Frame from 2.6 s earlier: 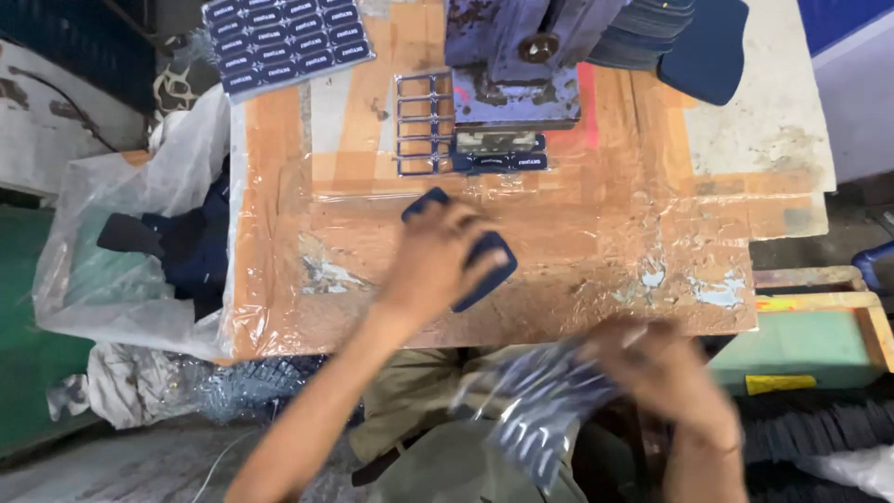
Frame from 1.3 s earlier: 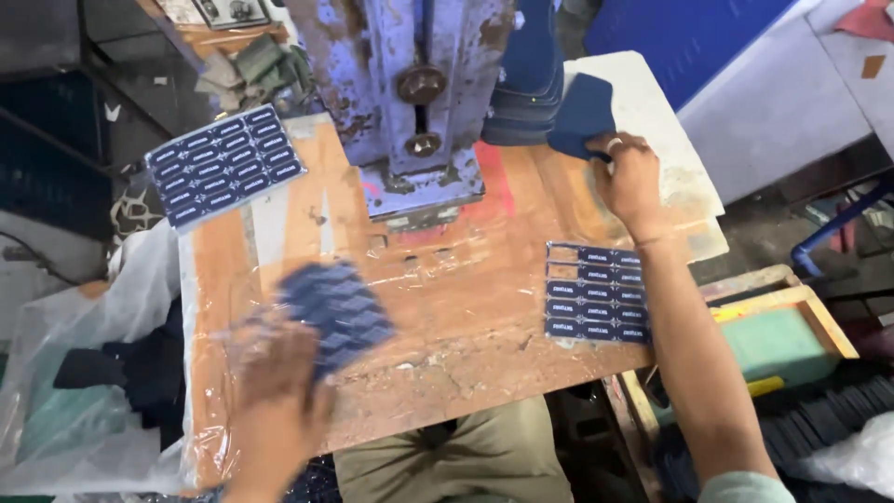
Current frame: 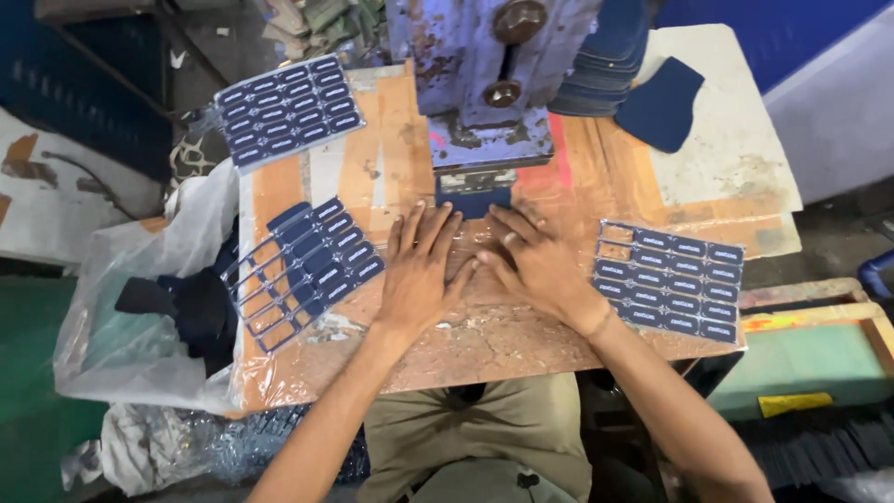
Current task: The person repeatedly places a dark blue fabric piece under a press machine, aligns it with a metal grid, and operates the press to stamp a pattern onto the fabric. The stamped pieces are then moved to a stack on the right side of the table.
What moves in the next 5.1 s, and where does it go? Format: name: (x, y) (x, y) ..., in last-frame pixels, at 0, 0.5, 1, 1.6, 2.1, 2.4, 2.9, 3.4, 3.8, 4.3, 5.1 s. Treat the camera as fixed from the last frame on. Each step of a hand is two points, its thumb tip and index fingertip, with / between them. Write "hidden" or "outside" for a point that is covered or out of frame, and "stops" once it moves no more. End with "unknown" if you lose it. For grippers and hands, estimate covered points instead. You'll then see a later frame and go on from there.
mostly used navy label sheet: (300, 277) (300, 277) (300, 277) (300, 277) (300, 277) (300, 277) (253, 319) (442, 311) (559, 378) (609, 250) (639, 279)
nearly full navy label sheet: (668, 279) (692, 309) (520, 184) (518, 184) (519, 182) (522, 181) (517, 185) (517, 185) (517, 185) (517, 185) (393, 262)
dark blue fabric piece: (310, 254) (310, 254) (310, 254) (310, 254) (310, 254) (310, 254) (220, 309) (442, 267) (428, 270) hidden hidden
dark blue fabric piece: (474, 198) (469, 200) (470, 199) (466, 199) (469, 198) (470, 196) (462, 197) (462, 197) (462, 197) (462, 197) (327, 245)
left hand: (474, 264)/(454, 216) (469, 266)/(449, 219) (465, 255)/(443, 211) (464, 250)/(451, 215) (462, 251)/(452, 216) (459, 256)/(448, 219) (267, 336)/(214, 306) (443, 251)/(448, 241) (477, 278)/(465, 274) (354, 258)/(335, 223) (346, 277)/(327, 251)
right hand: (485, 259)/(491, 221) (737, 319)/(737, 313) (563, 194)/(568, 184) (560, 194)/(566, 181) (560, 196)/(566, 182) (564, 203)/(571, 189) (563, 321)/(561, 297) (483, 270)/(471, 255) (587, 355)/(588, 357) (663, 262)/(676, 248) (657, 145)/(666, 124)

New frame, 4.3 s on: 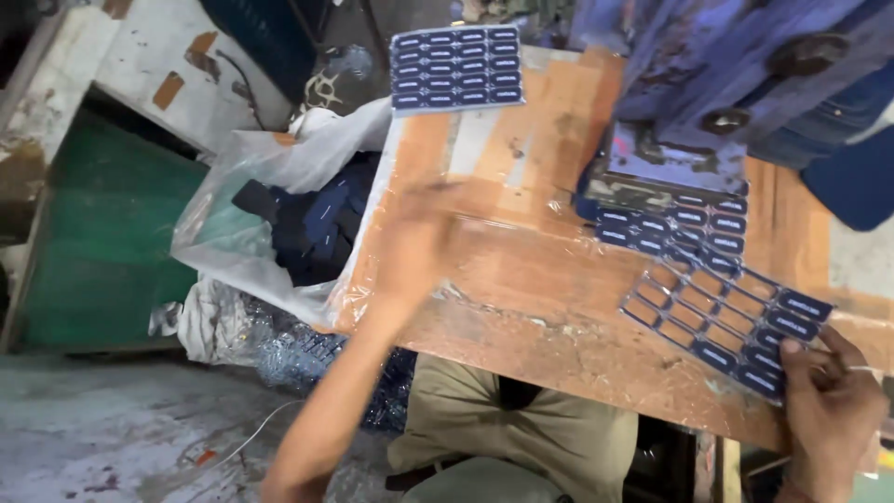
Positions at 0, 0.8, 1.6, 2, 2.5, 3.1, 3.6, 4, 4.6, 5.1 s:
mostly used navy label sheet: (726, 314) (751, 356) (751, 356) (751, 356) (710, 354) (586, 164) stops
nearly full navy label sheet: (673, 217) (502, 249) (405, 232) (405, 232) (405, 232) (405, 232) (405, 232) (405, 232) (405, 232) (432, 344)
dark blue fabric piece: (612, 203) (447, 211) (350, 204) (350, 204) (350, 204) (350, 204) (350, 204) (350, 204) (350, 204) (425, 304)
dark blue fabric piece: (855, 182) (868, 174) (606, 207) (602, 207) (598, 211) (608, 207) stops
left hand: (469, 232)/(465, 193) (451, 247)/(441, 216) (573, 266)/(576, 216) (576, 262)/(575, 219) (569, 272)/(570, 225) (580, 268)/(572, 216) (586, 267)/(575, 208) (586, 268)/(576, 207) (518, 249)/(495, 184) (432, 352)/(422, 306)
right hand: (788, 349)/(809, 340) (835, 221)/(856, 201) (587, 269)/(616, 225) (672, 331)/(701, 316) (766, 368)/(767, 342) (650, 202)/(648, 200) (655, 204)/(654, 209) (657, 204)/(660, 217) (678, 251)/(678, 235) (586, 388)/(638, 292)

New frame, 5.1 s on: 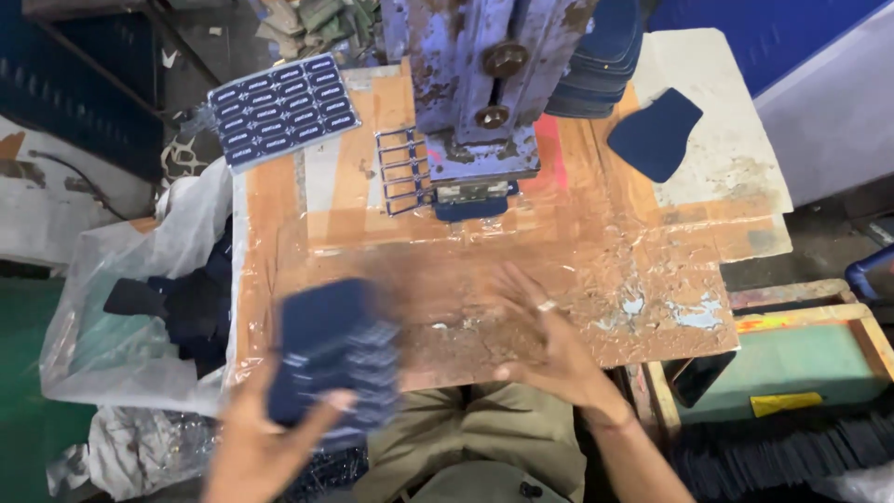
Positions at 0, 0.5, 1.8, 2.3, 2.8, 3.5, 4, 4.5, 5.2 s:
mostly used navy label sheet: (444, 168) (444, 168) (463, 198) (276, 265) stops
nearly full navy label sheet: (342, 384) (479, 278) (656, 280) (656, 280) (656, 280) (716, 307) (513, 182) (508, 161) (515, 155)
dark blue fabric piece: (321, 349) (438, 269) hidden hidden hidden hidden hidden hidden hidden
dark blue fabric piece: (471, 203) (471, 203) (488, 212) (300, 285) (299, 276) stops
dark blue fabric piece: (655, 134) (655, 134) (655, 134) (565, 162) (474, 190) (467, 198) (464, 204) (468, 193) (472, 190)
left hand: (343, 392)/(323, 350) (430, 231)/(434, 259) (442, 239)/(465, 199) (286, 339)/(280, 281) (465, 253)/(447, 203) (464, 258)/(446, 213) (457, 258)/(441, 213) (463, 252)/(450, 212) (465, 251)/(453, 211)
right hand: (492, 369)/(507, 266) (518, 260)/(516, 237) (665, 203)/(707, 165) (644, 232)/(648, 229) (487, 251)/(493, 205) (760, 323)/(768, 329) (564, 196)/(562, 180) (559, 173)/(561, 165) (562, 170)/(563, 161)

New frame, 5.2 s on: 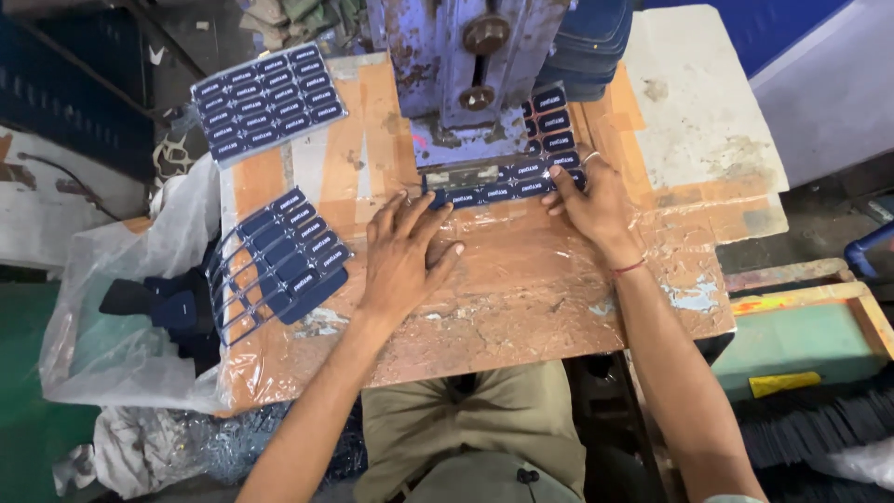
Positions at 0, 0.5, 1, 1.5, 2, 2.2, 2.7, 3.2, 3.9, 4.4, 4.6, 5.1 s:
mostly used navy label sheet: (275, 265) (244, 327) (418, 309) (600, 296) (582, 250) (585, 250) (629, 267) stops
nearly full navy label sheet: (503, 154) (494, 167) (494, 167) (494, 167) (494, 167) (502, 165) (305, 276) (286, 281) stops
dark blue fabric piece: (293, 274) (251, 347) (438, 287) (427, 277) (146, 302) hidden hidden hidden hidden hidden hidden hidden
dark blue fabric piece: (461, 190) (453, 198) (453, 198) (453, 198) (453, 198) (457, 188) (247, 283) (227, 291) stops
dark blue fabric piece: hidden hidden hidden hidden hidden hidden outside (564, 7) (723, 64) (739, 56) (490, 261) (457, 201)
tall stack of dark blue fabric pieces: (587, 50) (587, 50) (587, 50) (587, 50) (587, 50) (587, 50) (587, 50) (564, 36) (712, 91) (688, 104) stops
left hand: (457, 250)/(444, 210) (251, 306)/(212, 285) (421, 243)/(413, 271) (488, 310)/(489, 275) (399, 236)/(352, 184) (462, 192)/(409, 133) (283, 323)/(216, 281) (518, 32)/(495, 37) (665, 182)/(622, 138) (429, 312)/(414, 275) (415, 313)/(399, 271) (460, 265)/(442, 217)
right hand: (552, 166)/(553, 158) (571, 310)/(563, 280) (467, 266)/(464, 255) (651, 275)/(641, 271) (640, 249)/(650, 229) (647, 245)/(655, 227) (696, 243)/(739, 214) (598, 11)/(607, 22) (722, 104)/(811, 40) (778, 122)/(775, 116) (517, 352)/(512, 309) (475, 261)/(483, 213)

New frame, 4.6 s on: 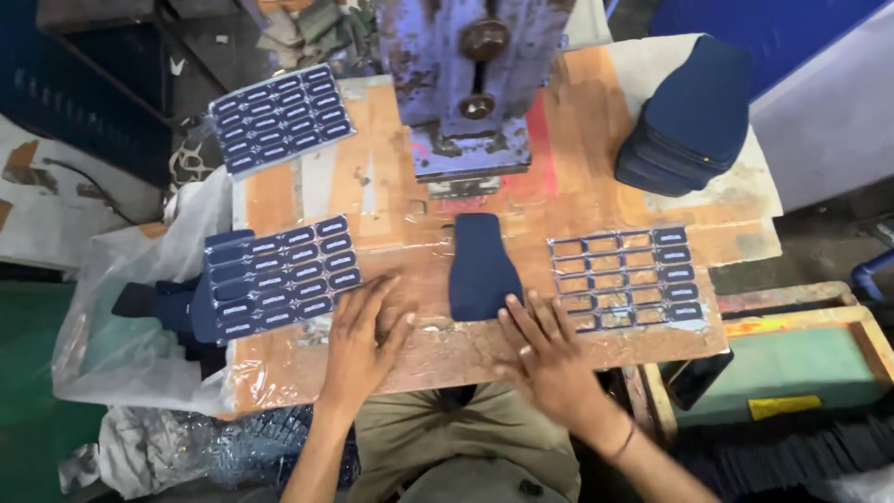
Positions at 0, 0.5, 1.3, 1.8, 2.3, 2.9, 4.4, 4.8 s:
mostly used navy label sheet: (624, 279) (624, 279) (606, 336) (416, 248) (419, 245) (419, 243) (403, 234) (403, 234)
nearly full navy label sheet: (282, 278) (282, 278) (282, 278) (282, 278) (282, 278) (282, 278) (504, 496) (589, 251)
dark blue fabric piece: (226, 286) (226, 286) (226, 286) (226, 286) (226, 286) (226, 286) (448, 306) (313, 297)
dark blue fabric piece: (483, 268) (453, 210) stops
left hand: (409, 317)/(395, 276) (456, 273)/(439, 225) (455, 273)/(439, 232) (467, 299)/(429, 228) (449, 269)/(435, 230) (449, 269)/(435, 230) (450, 262)/(453, 275) (371, 323)/(373, 293)
right hand: (509, 360)/(505, 317) (470, 269)/(479, 223) (651, 337)/(650, 322) (475, 239)/(485, 213) (476, 237)/(480, 217) (476, 233)/(483, 213) (553, 446)/(548, 435) (626, 261)/(642, 248)

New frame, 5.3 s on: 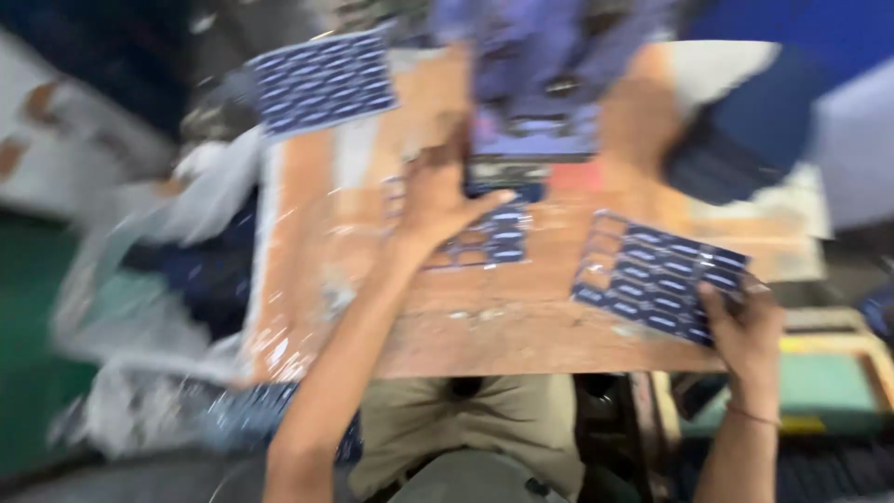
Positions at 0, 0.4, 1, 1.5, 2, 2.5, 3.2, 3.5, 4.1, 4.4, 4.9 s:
mostly used navy label sheet: (455, 224) (431, 262) (297, 317) (297, 317) (297, 317) (297, 317) (297, 317) (297, 317) (297, 317) (270, 333) (455, 329)
nearly full navy label sheet: (659, 277) (675, 295) (675, 295) (675, 295) (752, 331) (551, 171) (554, 145) stops
dark blue fabric piece: (506, 186) (445, 175) (318, 226) (318, 226) (318, 226) (318, 226) (318, 226) (318, 226) (318, 226) (267, 248) (475, 249)
dark blue fabric piece: (768, 112) (778, 114) (524, 248) (505, 195) stops
left hand: (511, 197)/(467, 149) (442, 211)/(407, 142) (399, 262)/(348, 199) (495, 254)/(484, 209) (492, 254)/(482, 214) (481, 253)/(479, 211) (488, 247)/(481, 203) (488, 248)/(483, 203) (479, 253)/(469, 202) (284, 278)/(241, 264) (477, 251)/(475, 257)
right hand: (705, 286)/(719, 280) (747, 182)/(784, 136) (514, 355)/(537, 294) (501, 255)/(515, 216) (785, 348)/(792, 342) (593, 195)/(591, 190) (592, 169)/(598, 165) (592, 169)/(597, 167) (599, 183)/(605, 170) (641, 281)/(638, 263) (493, 284)/(494, 260)

